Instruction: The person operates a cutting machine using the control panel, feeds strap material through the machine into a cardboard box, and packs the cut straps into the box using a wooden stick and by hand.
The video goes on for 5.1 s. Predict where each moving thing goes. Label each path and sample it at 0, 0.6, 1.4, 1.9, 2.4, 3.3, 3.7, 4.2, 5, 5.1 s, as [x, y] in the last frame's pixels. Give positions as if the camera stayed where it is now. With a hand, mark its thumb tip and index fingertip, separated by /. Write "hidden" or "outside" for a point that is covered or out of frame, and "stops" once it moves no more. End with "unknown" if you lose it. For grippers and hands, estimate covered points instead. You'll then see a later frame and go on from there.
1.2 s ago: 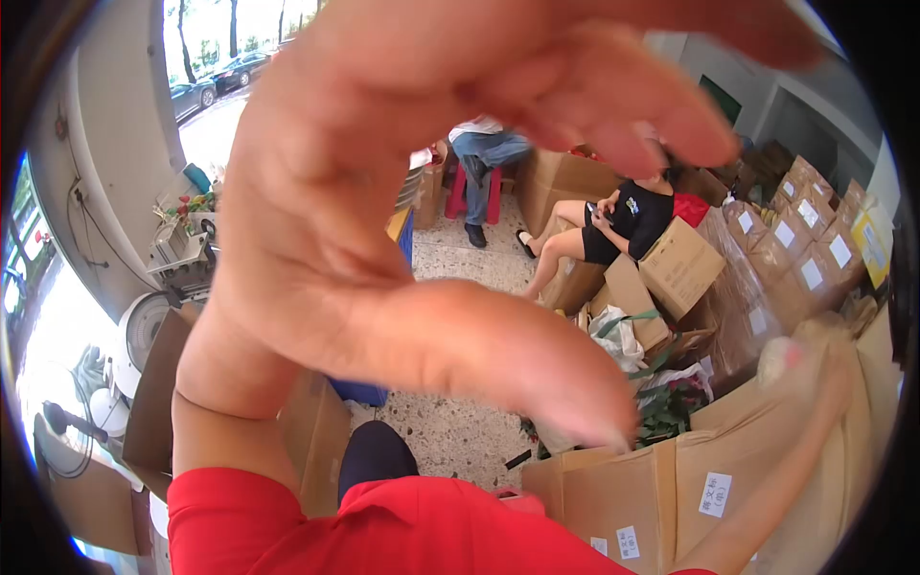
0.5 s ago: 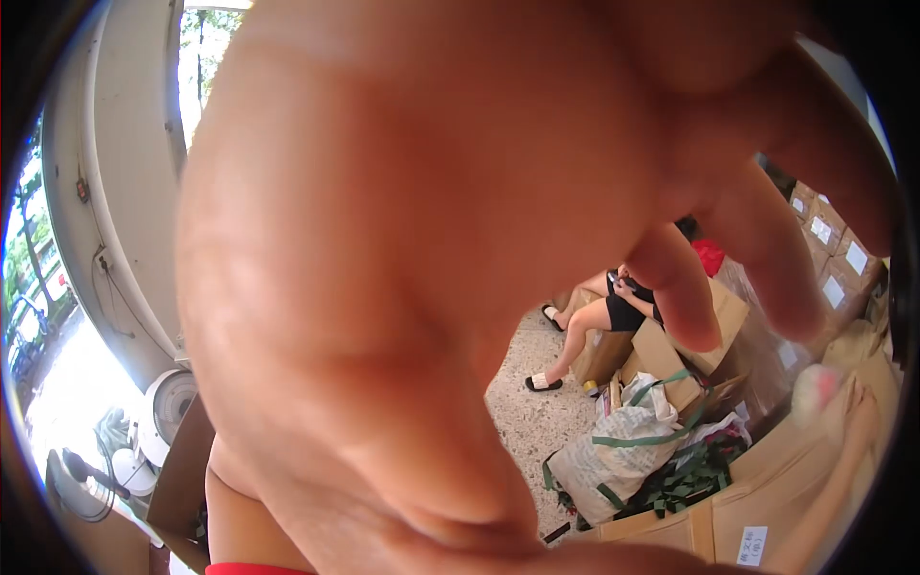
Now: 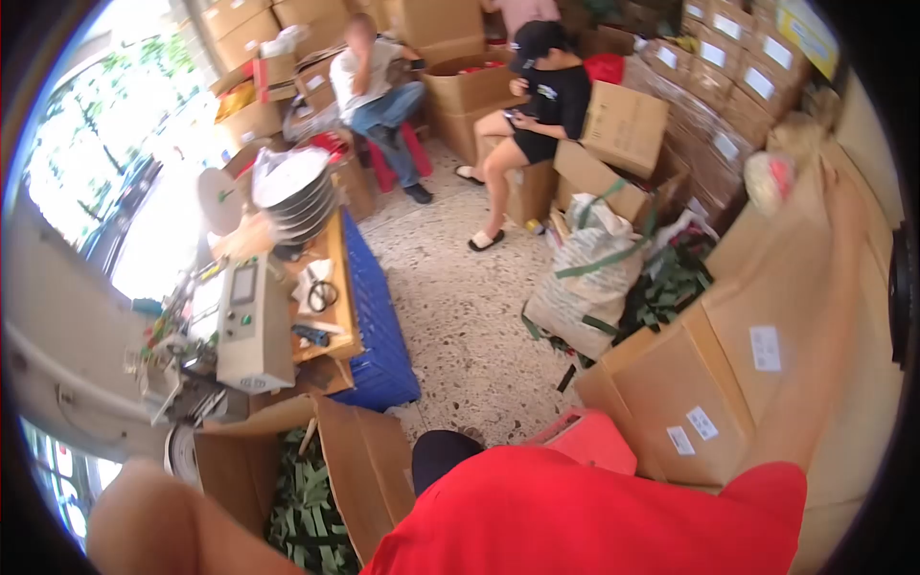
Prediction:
right hand: [828, 163]/[836, 178] [810, 161]/[815, 149] [261, 311]/[234, 252] unknown

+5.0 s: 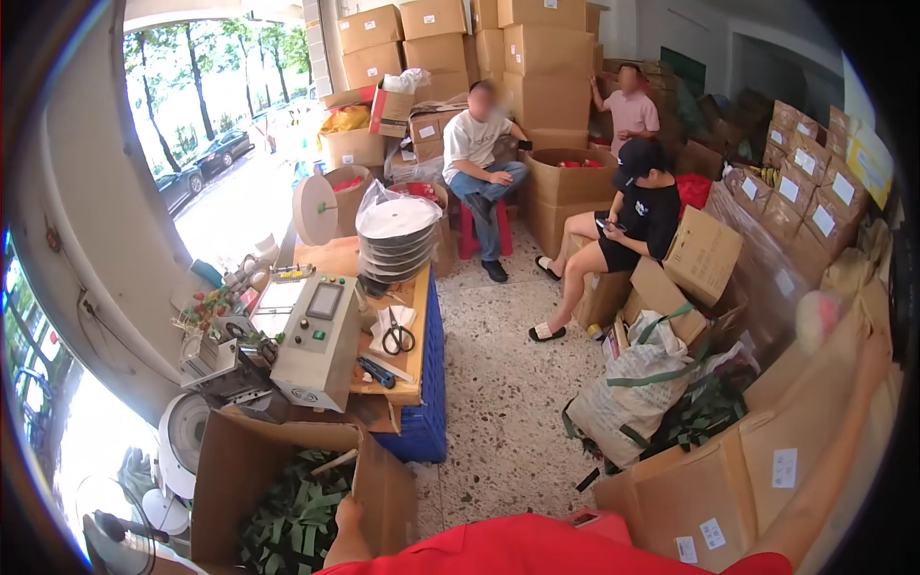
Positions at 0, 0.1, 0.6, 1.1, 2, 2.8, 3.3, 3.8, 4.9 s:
right hand: [871, 324]/[878, 324] [872, 325]/[880, 326] [871, 322]/[878, 324] [868, 320]/[876, 339] [870, 322]/[877, 329] [866, 315]/[875, 335] [873, 322]/[881, 324] [874, 321]/[883, 327] [855, 313]/[865, 313]

